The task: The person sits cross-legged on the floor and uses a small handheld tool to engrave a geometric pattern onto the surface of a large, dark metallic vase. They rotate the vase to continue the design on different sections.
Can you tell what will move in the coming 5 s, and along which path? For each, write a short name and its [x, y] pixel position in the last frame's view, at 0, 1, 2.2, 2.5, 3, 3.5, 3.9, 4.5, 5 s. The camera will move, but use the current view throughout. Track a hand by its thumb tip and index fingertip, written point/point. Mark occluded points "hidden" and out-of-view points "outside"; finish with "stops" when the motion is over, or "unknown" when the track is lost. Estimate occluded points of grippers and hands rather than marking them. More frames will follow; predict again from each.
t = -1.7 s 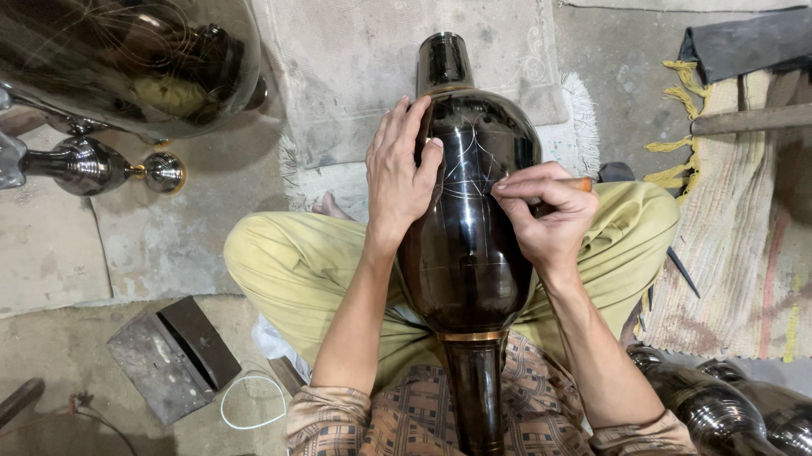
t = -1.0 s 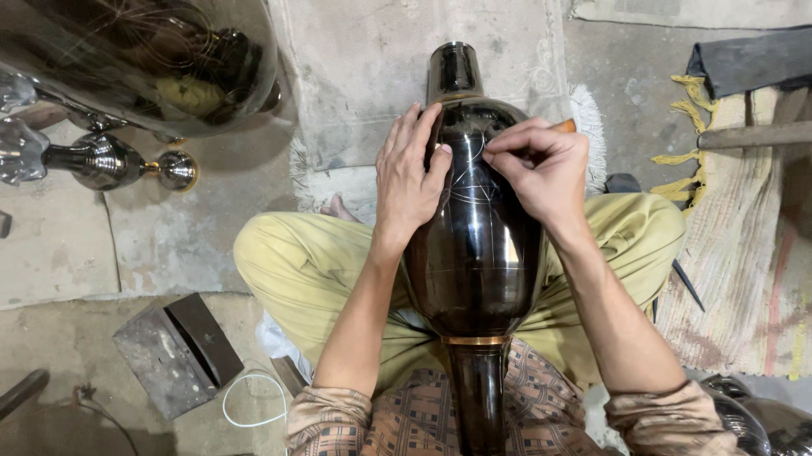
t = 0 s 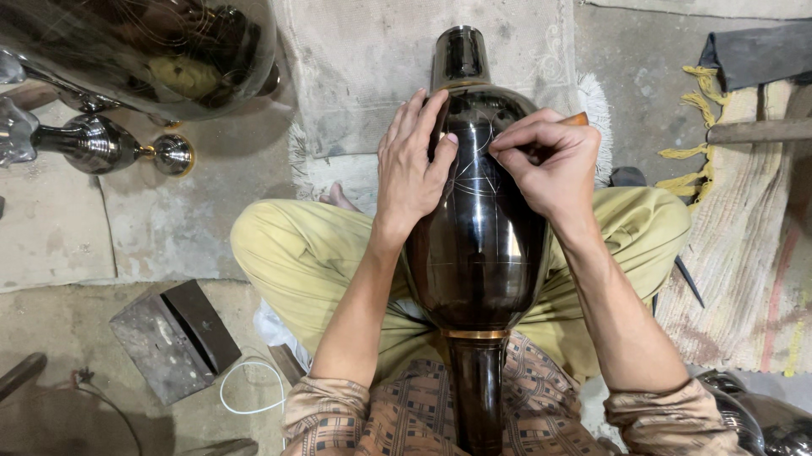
engraving tool with orange handle: [544, 134] [555, 154] [571, 151] [571, 154] [571, 154] [568, 161] [566, 165] [567, 167] [563, 171]
right hand: [502, 147]/[497, 142] [513, 168]/[508, 162] [523, 148]/[527, 138] [522, 149]/[525, 141] [524, 151]/[526, 144] [523, 161]/[523, 153] [521, 165]/[519, 159] stops

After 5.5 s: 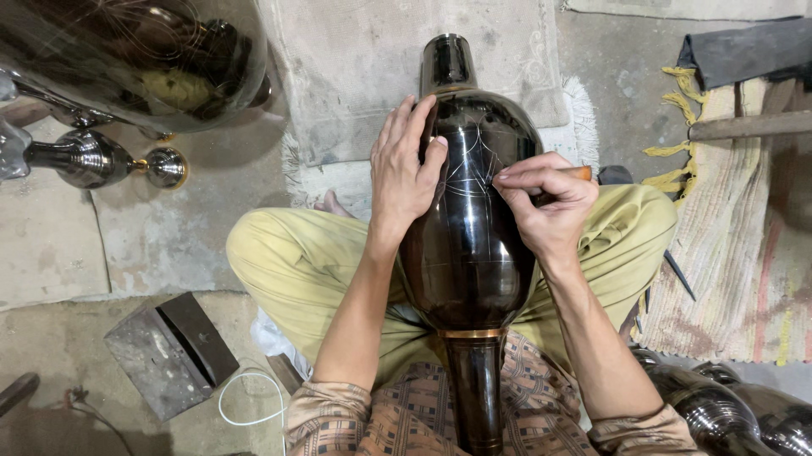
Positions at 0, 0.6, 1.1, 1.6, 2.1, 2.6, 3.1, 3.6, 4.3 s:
engraving tool with orange handle: [549, 181] [564, 185] [555, 175] [534, 145] [520, 128] [519, 132] [519, 135] [520, 136] [530, 148]
left hand: [437, 140]/[426, 99] [430, 139]/[398, 110] [368, 175]/[377, 148] [415, 125]/[419, 96] [438, 129]/[434, 92] stops
right hand: [503, 178]/[503, 177] [552, 162]/[546, 200] [531, 163]/[526, 146] [495, 155]/[494, 130] [475, 144]/[475, 125] [476, 143]/[476, 134] [481, 149]/[475, 142] [481, 149]/[476, 142] [490, 162]/[487, 157]

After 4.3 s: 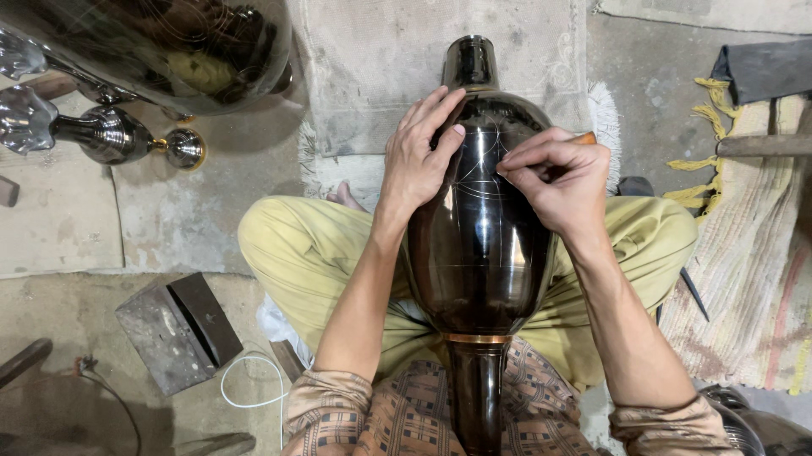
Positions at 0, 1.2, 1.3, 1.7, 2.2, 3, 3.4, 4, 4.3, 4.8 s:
engraving tool with orange handle: [552, 155] [576, 165] [576, 160] [578, 158] [578, 159] [575, 177] [570, 188] [567, 185] [546, 138] [545, 133]
right hand: [509, 167]/[507, 162] [530, 164]/[534, 156] [530, 158]/[536, 151] [532, 151]/[539, 144] [534, 154]/[538, 147] [530, 171]/[531, 168] [523, 187]/[522, 183] [519, 183]/[521, 180] [501, 145]/[500, 140] [500, 145]/[499, 137]

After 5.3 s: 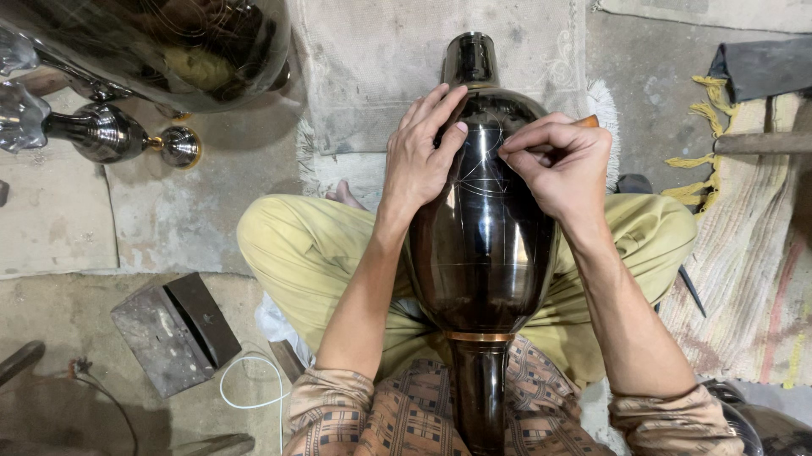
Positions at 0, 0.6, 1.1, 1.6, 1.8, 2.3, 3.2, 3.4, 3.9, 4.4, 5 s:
engraving tool with orange handle: [553, 136] [552, 136] [559, 148] [559, 151] [564, 156] [569, 164] [580, 155] [579, 159] [576, 163] [574, 169] [572, 175]
right hand: [511, 153]/[507, 146] [509, 151]/[507, 146] [515, 161]/[513, 156] [516, 164]/[514, 159] [520, 170]/[520, 163] [525, 176]/[525, 171] [534, 152]/[538, 146] [534, 159]/[535, 153] [530, 161]/[532, 158] [530, 169]/[528, 164] [527, 173]/[527, 168]

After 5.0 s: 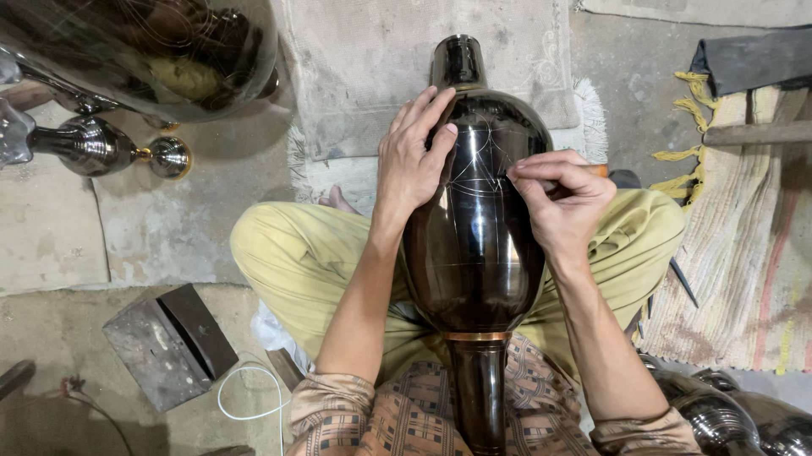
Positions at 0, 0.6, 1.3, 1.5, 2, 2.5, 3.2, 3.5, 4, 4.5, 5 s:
engraving tool with orange handle: [562, 174] [561, 176] [584, 180] [568, 189] [582, 186] [542, 138] [532, 133] [534, 136] [538, 144] [546, 156] [555, 171]
left hand: [453, 128]/[447, 92] [452, 129]/[448, 90] [422, 116]/[404, 104] [424, 130]/[405, 106] [380, 150]/[394, 141] [432, 124]/[431, 90] stops
right hand: [518, 173]/[518, 168] [518, 176]/[518, 171] [580, 144]/[572, 185] [555, 162]/[534, 189] [571, 159]/[551, 151] [495, 151]/[499, 126] [492, 147]/[486, 138] [493, 151]/[486, 144] [501, 161]/[492, 153] [507, 172]/[502, 166] [514, 184]/[512, 181]

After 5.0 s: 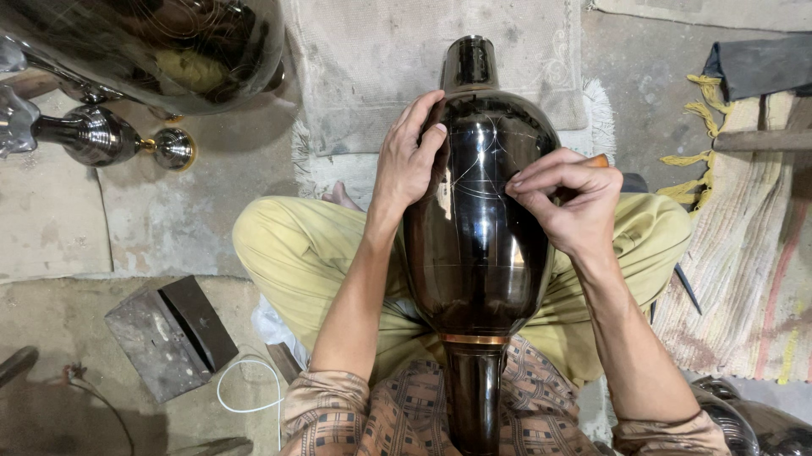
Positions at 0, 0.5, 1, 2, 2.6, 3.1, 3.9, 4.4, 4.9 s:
engraving tool with orange handle: [562, 176] [576, 156] [576, 156] [573, 167] [567, 186] [565, 186] [545, 132] [546, 137] [552, 148]
right hand: [520, 188]/[518, 186] [529, 155]/[536, 145] [528, 152]/[535, 144] [527, 165]/[527, 160] [521, 186]/[520, 183] [518, 188]/[519, 185] [503, 147]/[496, 139] [508, 156]/[500, 147] [515, 165]/[506, 157]

